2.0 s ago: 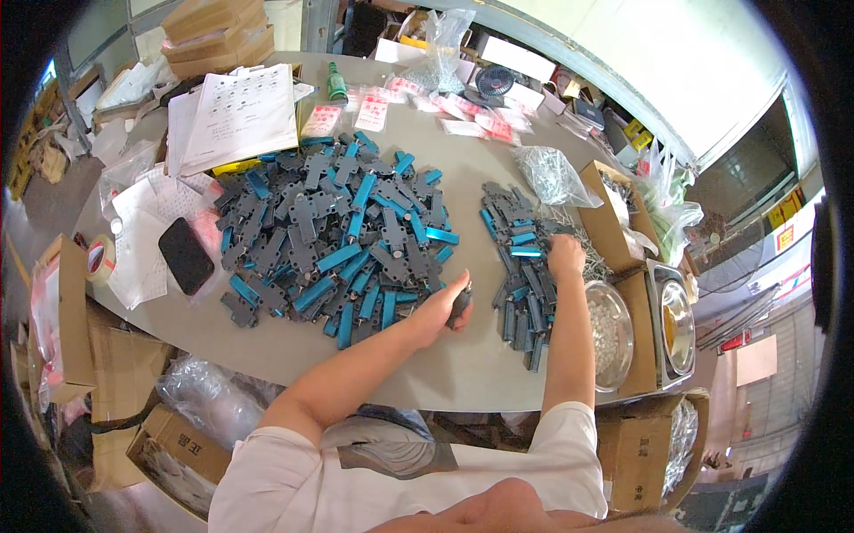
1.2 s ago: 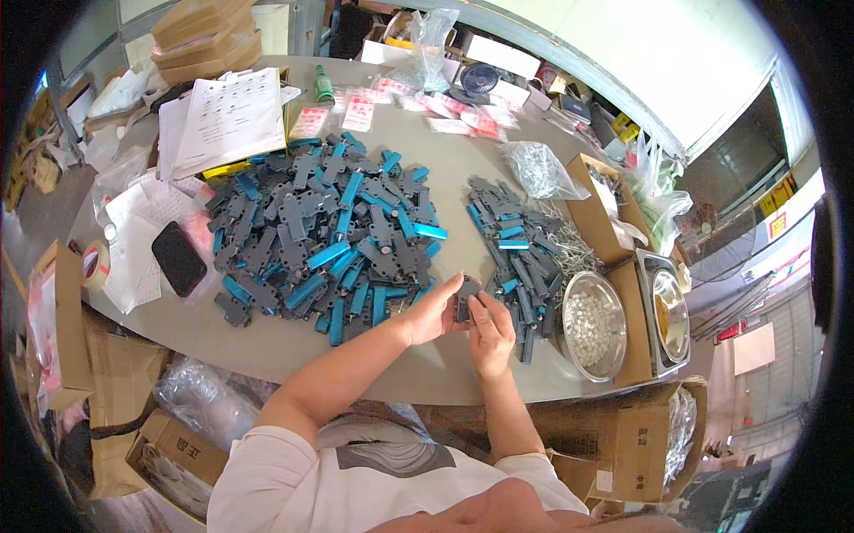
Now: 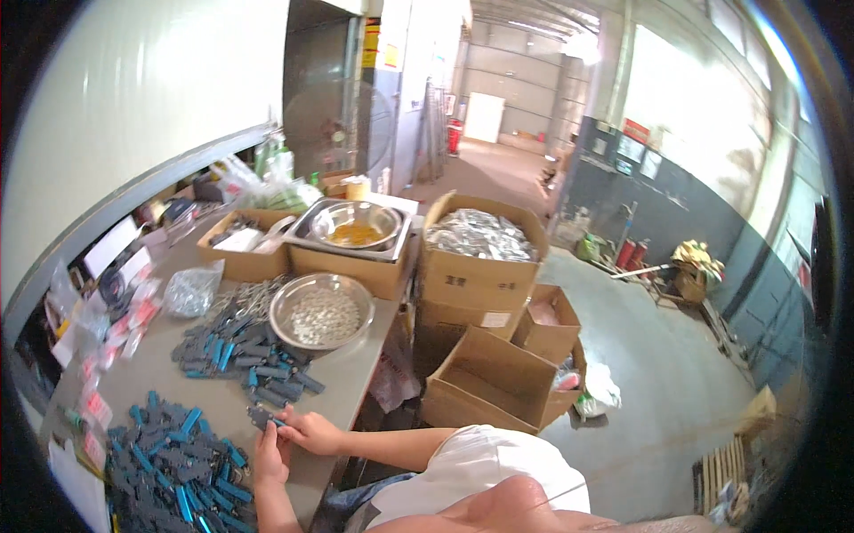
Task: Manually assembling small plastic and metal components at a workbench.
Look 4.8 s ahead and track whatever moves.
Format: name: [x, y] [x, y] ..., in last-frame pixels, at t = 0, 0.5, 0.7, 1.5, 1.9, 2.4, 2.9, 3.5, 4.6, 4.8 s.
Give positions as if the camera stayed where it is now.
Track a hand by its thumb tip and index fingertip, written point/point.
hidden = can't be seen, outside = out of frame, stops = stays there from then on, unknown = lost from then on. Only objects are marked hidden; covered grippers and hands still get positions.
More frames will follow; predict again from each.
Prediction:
gray plastic latch housing: hidden hidden hidden hidden [245, 411] [252, 425] [254, 430] [249, 422] hidden hidden
gray plastic latch part: hidden hidden hidden hidden hidden hidden [229, 394] [254, 419] hidden hidden
left hand: [268, 423]/[279, 417] [180, 426]/[177, 417] [201, 431]/[190, 417] [269, 420]/[261, 412] [245, 418]/[250, 412] [247, 419]/[248, 415] [230, 421]/[253, 416] [242, 417]/[251, 411] [219, 433]/[239, 409] [224, 427]/[243, 409]
right hand: [281, 428]/[278, 420] [286, 440]/[294, 436] [291, 449]/[291, 444] [269, 351]/[264, 338] [247, 399]/[243, 392] [204, 369]/[197, 364] [241, 389]/[236, 395] [265, 427]/[262, 419] [214, 384]/[198, 381] [224, 377]/[218, 378]

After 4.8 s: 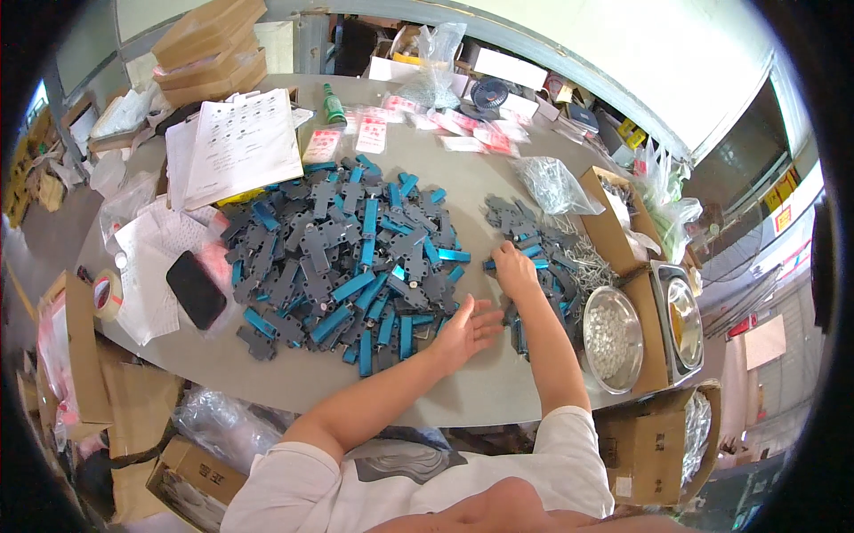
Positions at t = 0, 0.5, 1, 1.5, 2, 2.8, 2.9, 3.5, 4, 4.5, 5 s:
blue and gray latch insert: [491, 264] [495, 311] [498, 333] [508, 326] [500, 332] hidden hidden hidden hidden hidden hidden
gray plastic latch housing: hidden [478, 349] [487, 353] [485, 349] [492, 341] [492, 320] [492, 309] hidden hidden hidden hidden
blue and gray latch insert: hidden hidden hidden hidden hidden hidden hidden hidden hidden [493, 308] [513, 315]
left hand: [466, 294]/[491, 304] [489, 314]/[494, 316] [487, 316]/[496, 318] [494, 321]/[507, 321] [505, 347]/[516, 330] [495, 321]/[510, 316] [497, 321]/[509, 324] [494, 323]/[495, 297] [498, 331]/[501, 318] [477, 302]/[478, 298] [476, 320]/[475, 293]
right hand: [502, 263]/[498, 256] [491, 353]/[484, 337] [512, 345]/[517, 334] [497, 334]/[507, 318] [500, 328]/[508, 314] [494, 346]/[487, 355] [494, 334]/[488, 340] [534, 274]/[533, 261] [502, 228]/[506, 221] [485, 319]/[475, 306] [520, 281]/[507, 284]

